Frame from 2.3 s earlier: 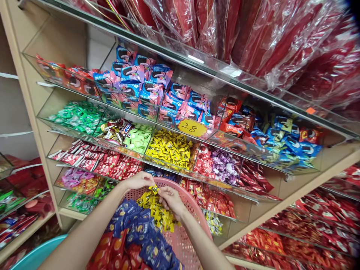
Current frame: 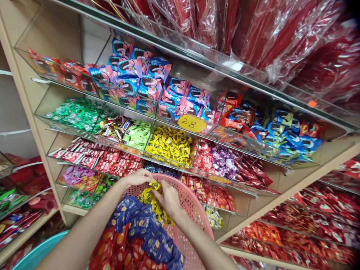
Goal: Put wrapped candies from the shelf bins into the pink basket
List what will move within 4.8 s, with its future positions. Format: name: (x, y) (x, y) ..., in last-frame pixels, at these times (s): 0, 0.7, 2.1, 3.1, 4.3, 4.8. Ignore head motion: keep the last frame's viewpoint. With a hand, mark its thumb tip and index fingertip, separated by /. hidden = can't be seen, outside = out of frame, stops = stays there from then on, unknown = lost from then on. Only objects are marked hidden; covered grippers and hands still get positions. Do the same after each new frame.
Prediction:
pink plastic basket: (152, 231) (151, 231) (151, 238) (152, 238) (150, 235) (152, 232)
handful of yellow wrapped candies: (155, 186) (154, 187) (166, 184) hidden hidden hidden
right hand: (154, 192)/(157, 184) (156, 188)/(157, 191) (172, 186)/(172, 188) (184, 208)/(180, 207) (185, 191)/(184, 202) (185, 194)/(182, 199)

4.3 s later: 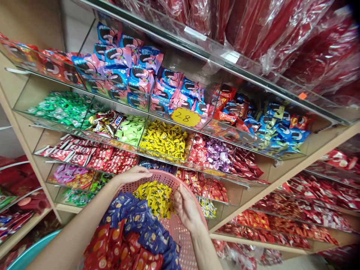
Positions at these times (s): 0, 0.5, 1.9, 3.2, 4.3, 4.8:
pink plastic basket: (146, 229) (148, 225) (146, 220) (149, 224) (148, 228) (148, 228)
handful of yellow wrapped candies: hidden hidden (148, 145) (156, 177) stops
left hand: (153, 175)/(153, 178) (153, 175)/(153, 177) (154, 175)/(153, 178) (153, 174)/(151, 179) (150, 178)/(148, 180) (151, 179)/(145, 182)
right hand: (180, 185)/(179, 196) (179, 188)/(177, 193) (146, 145)/(146, 148) (159, 173)/(160, 178) stops

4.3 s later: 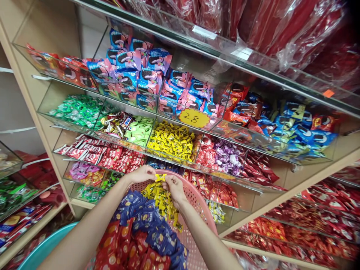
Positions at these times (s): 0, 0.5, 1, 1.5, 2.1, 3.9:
pink plastic basket: (155, 228) (154, 228) (154, 229) (154, 230) (154, 230) (153, 236)
right hand: (166, 176)/(165, 178) (164, 175)/(164, 177) (166, 176)/(165, 178) (169, 182)/(168, 174) (167, 178)/(165, 180) (179, 198)/(178, 198)

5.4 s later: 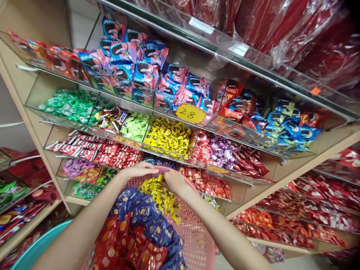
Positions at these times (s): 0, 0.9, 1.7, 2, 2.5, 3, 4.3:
pink plastic basket: (151, 227) (150, 227) (151, 227) (150, 227) (149, 227) (149, 227) (155, 213)

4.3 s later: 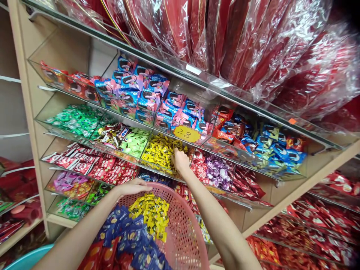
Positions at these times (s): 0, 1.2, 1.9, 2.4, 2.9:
pink plastic basket: (147, 237) (142, 246) stops
handful of yellow wrapped candies: (175, 153) (154, 197) (149, 198) (149, 198) (149, 207)
right hand: (174, 155)/(175, 152) (156, 201)/(155, 202) (149, 201)/(150, 206) (148, 202)/(150, 208) (149, 203)/(152, 211)

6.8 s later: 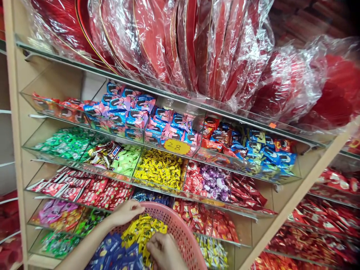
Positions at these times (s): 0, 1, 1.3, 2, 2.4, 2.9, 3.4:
pink plastic basket: (148, 246) (149, 254) (149, 251) (147, 258) (146, 257) (148, 263) outside
handful of yellow wrapped candies: hidden hidden hidden hidden hidden (174, 165) (154, 199)
right hand: (148, 243)/(148, 253) (146, 249)/(147, 261) (146, 251)/(147, 262) (163, 190)/(161, 193) (173, 167)/(171, 167) (175, 166)/(173, 167) (160, 198)/(159, 199)

